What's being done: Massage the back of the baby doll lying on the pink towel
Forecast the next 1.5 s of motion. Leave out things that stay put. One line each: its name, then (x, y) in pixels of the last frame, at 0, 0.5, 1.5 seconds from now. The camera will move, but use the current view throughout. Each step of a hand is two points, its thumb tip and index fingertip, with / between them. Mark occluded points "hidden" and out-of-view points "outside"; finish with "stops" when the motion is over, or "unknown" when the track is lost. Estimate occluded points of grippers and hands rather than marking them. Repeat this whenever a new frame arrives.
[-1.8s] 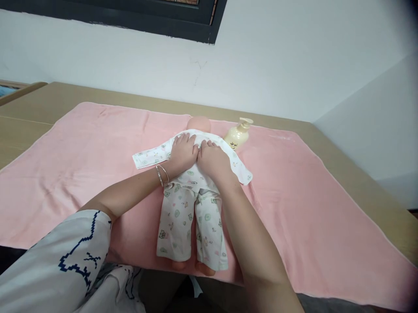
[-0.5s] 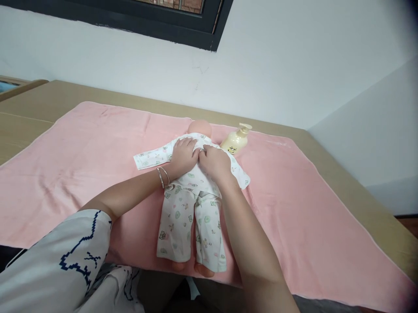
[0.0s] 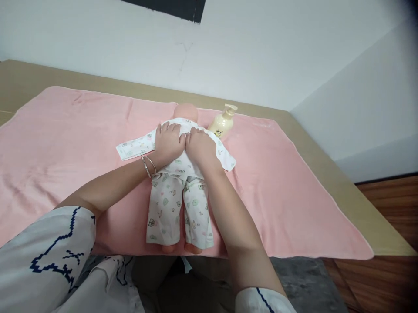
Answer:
right hand: (189, 134)/(191, 133) (189, 133)/(189, 124) (179, 138)/(175, 128)

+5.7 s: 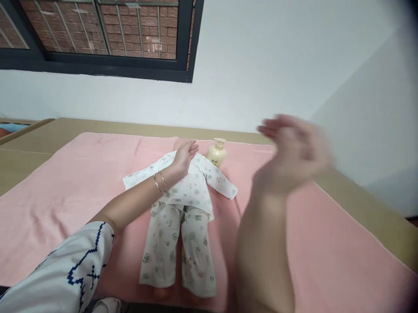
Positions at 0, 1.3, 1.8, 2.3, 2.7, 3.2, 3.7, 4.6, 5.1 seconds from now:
left hand: (192, 142)/(197, 142) (158, 131)/(180, 135) (190, 173)/(203, 170) (192, 177)/(200, 161) (175, 151)/(186, 146) (176, 152)/(180, 153) (173, 155)/(179, 159) (175, 158)/(180, 157) (178, 160)/(184, 155)
right hand: (258, 131)/(248, 120) (149, 170)/(156, 149) (187, 155)/(180, 146) (184, 162)/(184, 139) (173, 168)/(176, 148) (177, 165)/(174, 159) (178, 170)/(171, 164) (183, 175)/(183, 165) (185, 166)/(191, 158)

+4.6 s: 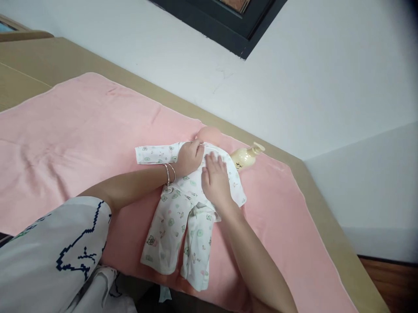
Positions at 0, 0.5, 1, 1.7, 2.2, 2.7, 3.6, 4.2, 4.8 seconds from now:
left hand: (201, 144)/(204, 145) (203, 148)/(209, 144) (201, 154)/(202, 143) (204, 160)/(206, 146) (204, 157)/(204, 149) (203, 157)/(204, 146) (204, 163)/(206, 159) (205, 163)/(202, 162) (203, 162)/(198, 159)
right hand: (204, 167)/(204, 154) (207, 157)/(214, 149) (207, 160)/(210, 150) (208, 163)/(211, 151) (210, 161)/(213, 152) (208, 157)/(211, 146) (209, 159)/(210, 149) (212, 156)/(211, 147) (210, 154)/(215, 147)

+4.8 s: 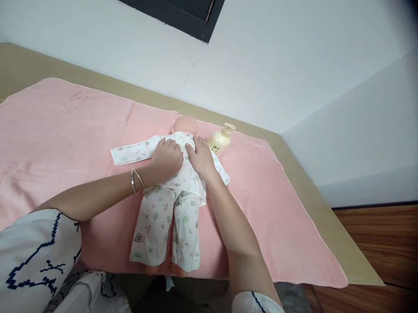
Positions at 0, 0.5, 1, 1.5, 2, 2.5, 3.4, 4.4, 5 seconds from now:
left hand: (180, 153)/(177, 151) (176, 146)/(179, 135) (177, 145)/(180, 137) (180, 152)/(183, 149) (180, 150)/(181, 141) (178, 140)/(176, 134) (176, 143)/(179, 136) (175, 142)/(178, 136) (191, 127)/(202, 125)
right hand: (187, 144)/(192, 136) (183, 150)/(185, 140) (188, 146)/(189, 137) (189, 146)/(190, 136) (185, 150)/(188, 139) (182, 151)/(182, 141) (185, 147)/(187, 137) (186, 147)/(186, 132) (218, 141)/(233, 118)

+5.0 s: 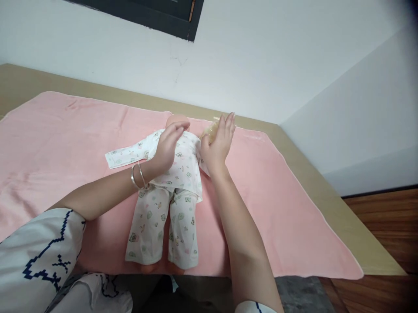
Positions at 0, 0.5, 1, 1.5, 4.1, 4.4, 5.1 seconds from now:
left hand: (177, 125)/(189, 122) (194, 103)/(205, 107) (183, 115)/(196, 116) (168, 119)/(188, 130) (185, 151)/(190, 113) (206, 191)/(207, 145) unknown
right hand: (209, 137)/(221, 112) (206, 140)/(218, 117) (209, 139)/(215, 119) (161, 157)/(162, 133) (193, 144)/(154, 143) (201, 139)/(170, 132) unknown

